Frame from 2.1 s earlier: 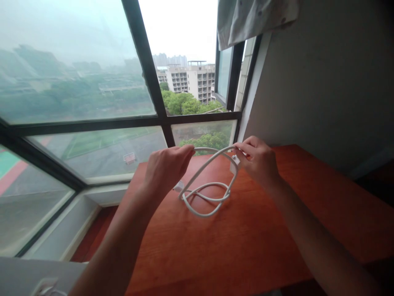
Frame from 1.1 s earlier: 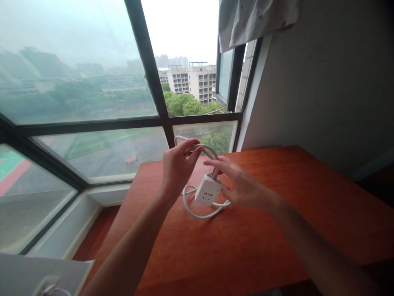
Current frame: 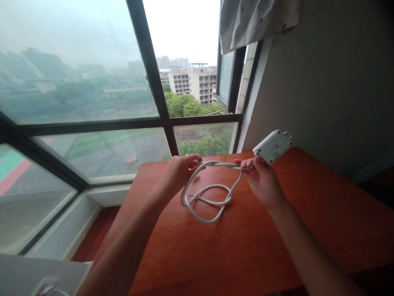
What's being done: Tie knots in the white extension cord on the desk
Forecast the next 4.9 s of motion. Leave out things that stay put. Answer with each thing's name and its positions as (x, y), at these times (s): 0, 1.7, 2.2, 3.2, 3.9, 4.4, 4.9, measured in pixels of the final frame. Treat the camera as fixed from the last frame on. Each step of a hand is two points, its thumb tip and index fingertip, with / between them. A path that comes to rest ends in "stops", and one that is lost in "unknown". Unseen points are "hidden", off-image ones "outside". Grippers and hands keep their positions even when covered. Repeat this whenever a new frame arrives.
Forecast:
white extension cord: (217, 184) (215, 193) (214, 193) (211, 192) (212, 201) stops
left hand: (204, 169)/(203, 164) (182, 172)/(185, 169) (188, 176)/(193, 172) (193, 183)/(198, 179) (200, 184)/(201, 175) (198, 184)/(198, 176) (200, 184)/(201, 175)

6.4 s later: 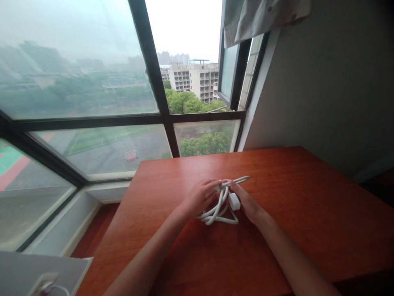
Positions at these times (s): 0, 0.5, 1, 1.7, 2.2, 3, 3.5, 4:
white extension cord: (222, 203) (220, 202) (220, 201) (214, 200) (210, 206) (211, 190) (204, 183) (203, 184)
left hand: (217, 194)/(225, 182) (197, 192)/(194, 200) (219, 190)/(223, 182) (212, 200)/(207, 206) (183, 200)/(179, 208) (169, 195)/(165, 200) (183, 183)/(185, 183) unknown
right hand: (230, 182)/(221, 185) (230, 182)/(221, 184) (222, 184)/(217, 189) (228, 188)/(222, 184) (232, 194)/(233, 190) (251, 186)/(251, 184) (231, 197)/(228, 190) (224, 199)/(221, 192)

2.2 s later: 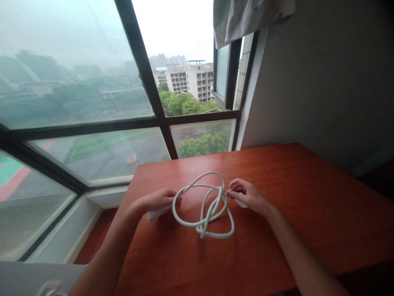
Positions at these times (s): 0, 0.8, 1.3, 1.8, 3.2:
white extension cord: (208, 207) (208, 190) (202, 184) (201, 185) (199, 189)
left hand: (181, 202)/(177, 210) (166, 198)/(163, 203) (180, 185)/(182, 185) unknown
right hand: (229, 194)/(231, 190) (249, 185)/(249, 183) (229, 196)/(226, 190) (221, 199)/(219, 192) (220, 203)/(212, 193)

